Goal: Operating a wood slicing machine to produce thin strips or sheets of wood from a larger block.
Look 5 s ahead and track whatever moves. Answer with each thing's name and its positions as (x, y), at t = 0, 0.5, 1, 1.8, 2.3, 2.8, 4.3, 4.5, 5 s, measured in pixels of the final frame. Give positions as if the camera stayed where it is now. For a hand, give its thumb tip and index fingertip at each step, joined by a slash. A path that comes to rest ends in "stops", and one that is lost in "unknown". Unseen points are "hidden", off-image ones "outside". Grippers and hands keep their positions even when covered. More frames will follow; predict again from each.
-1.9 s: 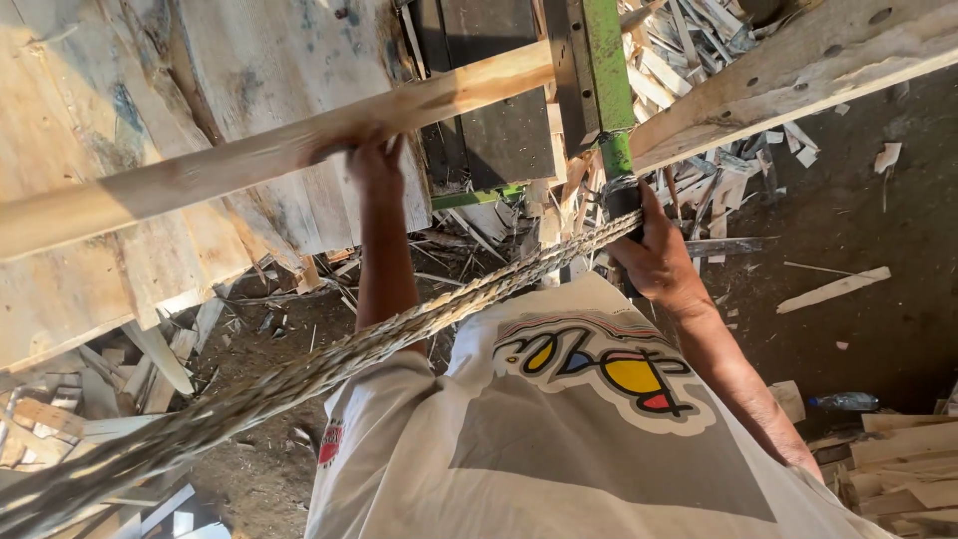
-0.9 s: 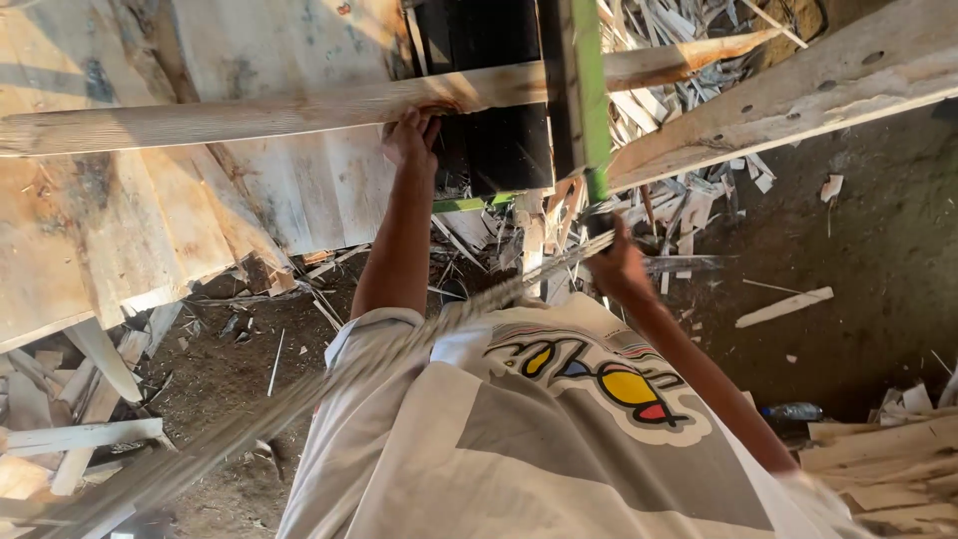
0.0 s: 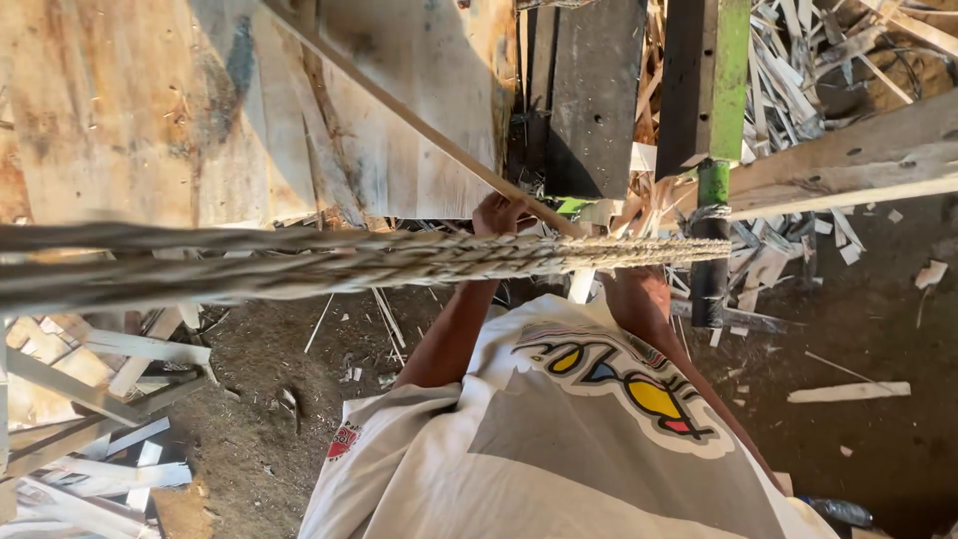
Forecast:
narrow wood strip: (434, 138) (475, 144) (501, 162) (537, 147) (471, 175) (393, 193) hidden hidden hidden
left hand: (521, 198)/(522, 193) (506, 191)/(467, 166) (475, 111)/(457, 92) (520, 112)/(507, 72) (400, 86)/(372, 72) (333, 144)/(294, 107) (317, 259)/(296, 238) (392, 233)/(373, 203) (383, 210)/(337, 213)
right hand: (603, 284)/(622, 267) (584, 297)/(593, 303) (597, 300)/(596, 299) (602, 305)/(610, 318) (620, 315)/(619, 307) (572, 309)/(575, 296) (432, 301)/(435, 291) (459, 289)/(461, 278) (501, 303)/(496, 296)

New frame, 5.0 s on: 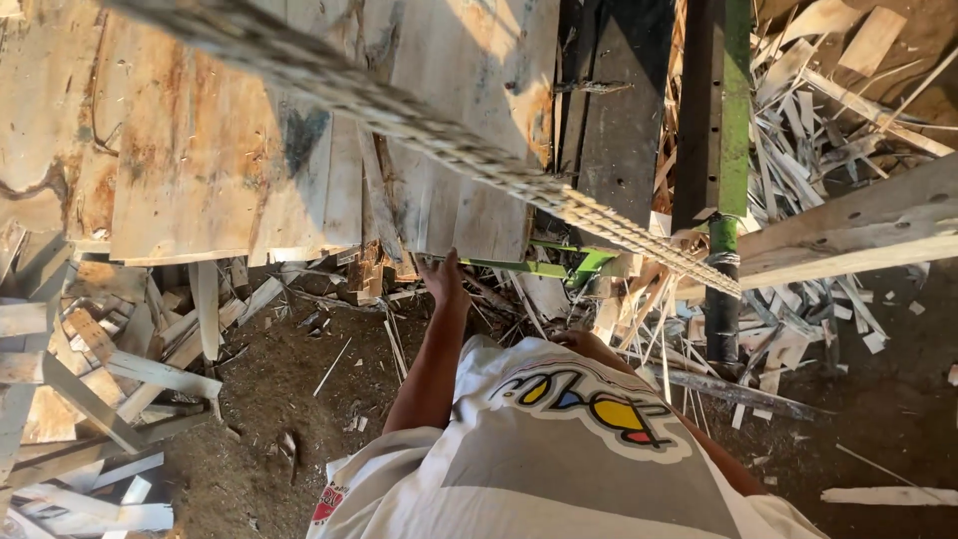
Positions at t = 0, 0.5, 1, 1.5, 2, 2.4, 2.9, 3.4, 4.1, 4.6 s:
green cutter blade lever: (724, 142) (724, 142) (724, 142) (724, 142) (724, 142) (724, 142) (724, 142) (704, 151) (699, 140) (686, 148)
wide veneer sheet with dark hole: (472, 97) (487, 108) (512, 148) (516, 160) (518, 164) (524, 175) (554, 175) (569, 182) (570, 180) (569, 191)
left hand: (457, 251)/(411, 251) (469, 262)/(471, 261) (491, 338)/(506, 334) (455, 285)/(459, 288) (473, 278)/(475, 280) (472, 286)/(474, 288) (492, 301)/(489, 292) (512, 308)/(511, 291) (518, 298)/(518, 282) (521, 305)/(519, 289)
right hand: (558, 350)/(553, 343) (564, 269)/(552, 273) (597, 283)/(590, 277) (609, 305)/(603, 299) (597, 318)/(601, 298) (596, 362)/(584, 333) (609, 375)/(618, 350) (718, 330)/(693, 300) (685, 331)/(695, 293) (674, 334)/(685, 294)

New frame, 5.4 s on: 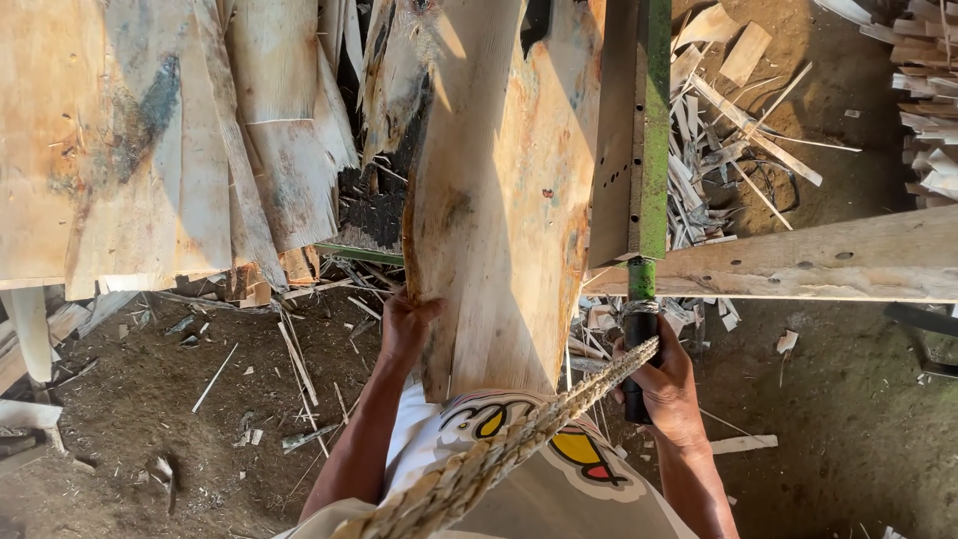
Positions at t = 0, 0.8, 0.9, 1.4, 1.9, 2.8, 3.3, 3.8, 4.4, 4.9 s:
green cutter blade lever: (647, 165) (628, 156) (625, 156) (621, 167) (693, 157) (738, 171) (682, 181) (705, 206) (635, 229) (654, 256)
wide veneer sheet with dark hole: (501, 187) (496, 175) (495, 175) (501, 177) (485, 125) (459, 88) (465, 97) (495, 164) (490, 176) (487, 188)
left hand: (442, 299)/(441, 286) (440, 276)/(438, 263) (440, 275)/(437, 261) (444, 278)/(445, 265) (425, 254)/(423, 241) (416, 233)/(415, 226) (421, 237)/(402, 215) (440, 231)/(426, 221) (446, 224)/(442, 213) (444, 224)/(445, 215)
right hand: (620, 351)/(627, 321) (611, 340)/(615, 308) (611, 340)/(615, 305) (599, 342)/(612, 300) (582, 340)/(605, 300) (579, 357)/(612, 312) (555, 359)/(583, 324) (606, 348)/(613, 319) (574, 348)/(586, 322) (587, 352)/(600, 319)

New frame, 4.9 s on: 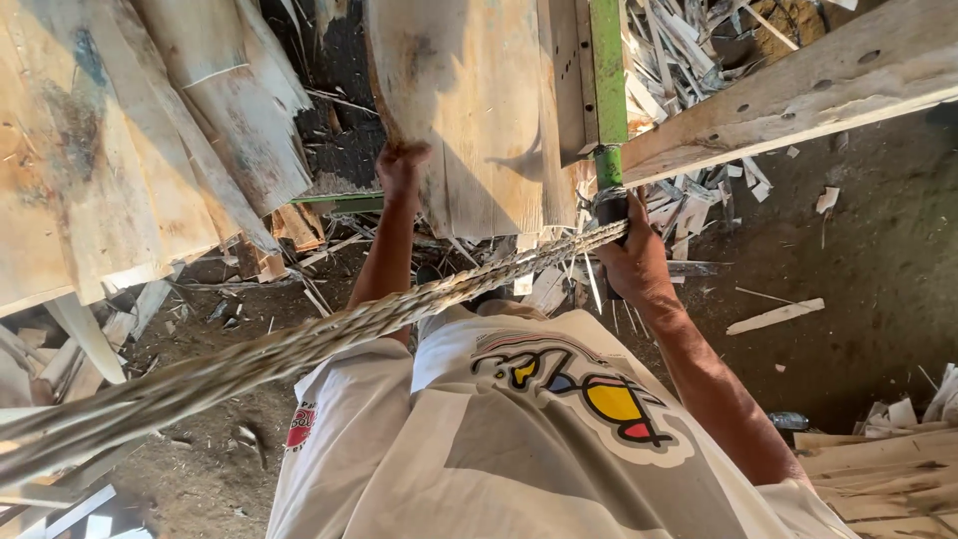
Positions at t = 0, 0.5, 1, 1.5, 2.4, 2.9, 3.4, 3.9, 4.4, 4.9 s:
green cutter blade lever: (603, 87) outside stops
wide veneer sheet with dark hole: (461, 97) (454, 104) (448, 54) (433, 27) (366, 27) (332, 42) (339, 21) (356, 38) (343, 67) (289, 63)
narrow wood strip: hidden (549, 130) (540, 72) (528, 69) outside outside outside (478, 26) (475, 52) (487, 42)
left hand: (424, 150)/(423, 140) (482, 137)/(437, 102) (538, 128)/(494, 82) (505, 144)/(460, 110) (334, 250)/(314, 251) (311, 248)/(300, 248) (468, 67)/(483, 57) (326, 143)/(264, 142) (292, 145)/(282, 159) (252, 168)/(248, 168)
right hand: (600, 246)/(608, 206) (628, 164)/(592, 154) (586, 150)/(569, 150) (594, 203)/(585, 198) (675, 131)/(655, 142) (520, 11)/(494, 16) (506, 112)/(506, 121) (622, 203)/(618, 197) (496, 232)/(496, 227) (517, 218)/(519, 209)

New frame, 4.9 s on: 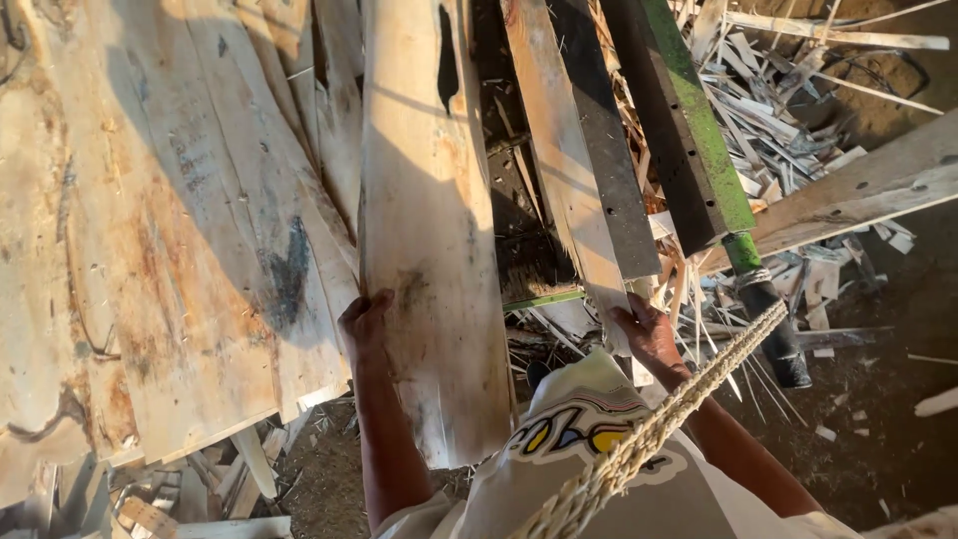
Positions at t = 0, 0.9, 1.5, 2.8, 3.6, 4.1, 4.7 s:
green cutter blade lever: (700, 142) (700, 142) (700, 142) (727, 146) (694, 158) (694, 164) (684, 172)
wide veneer sheet with dark hole: (427, 225) (461, 226) (478, 208) (395, 241) stops
narrow wood strip: (569, 165) (616, 160) (602, 143) (607, 153) (606, 152) (607, 158) (608, 164)
left hand: (389, 294)/(384, 293) (416, 278)/(419, 281) (447, 274)/(434, 269) (632, 239)/(598, 197) (624, 213)/(596, 173) (607, 209)/(594, 165) (604, 197)/(587, 161)
right hand: (613, 314)/(614, 304) (653, 307)/(652, 300) (642, 303)/(646, 284) (744, 339)/(738, 291) (731, 331)/(729, 288) (713, 320)/(720, 295) (711, 314)/(719, 287)

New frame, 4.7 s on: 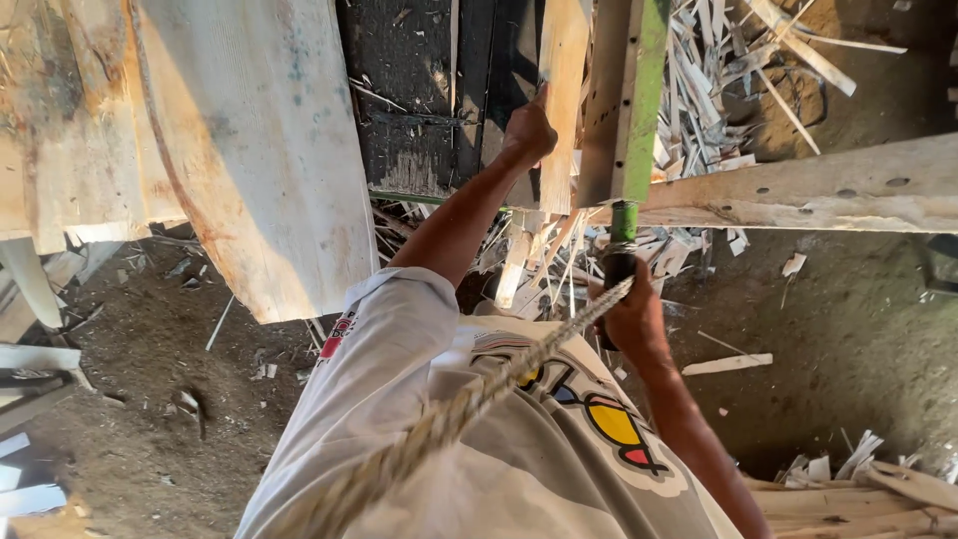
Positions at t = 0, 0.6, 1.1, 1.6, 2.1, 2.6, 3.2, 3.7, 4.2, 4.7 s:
green cutter blade lever: (636, 120) (638, 116) (710, 174) (710, 174) (710, 174) (710, 174) (710, 174) (710, 174) (710, 174) (661, 165)
narrow wood strip: (563, 97) (568, 90) (547, 124) (521, 127) (530, 118) (490, 114) (450, 93) (306, 28) (332, 68) (372, 80)
left hand: (545, 131)/(542, 82) (542, 139)/(542, 91) (524, 232)/(511, 177) (512, 227)/(510, 225) (508, 224)/(499, 227) (502, 78)/(466, 53) (369, 6)/outside (270, 29)/outside (316, 82)/(289, 62) (396, 90)/(378, 79)
right hand: (599, 287)/(617, 262) (591, 283)/(596, 274) (597, 282)/(577, 268) (586, 280)/(587, 278) (521, 256)/(525, 230) (550, 302)/(551, 273) (559, 286)/(592, 255) (590, 256)/(604, 240) (659, 271)/(645, 259) (613, 297)/(635, 256)

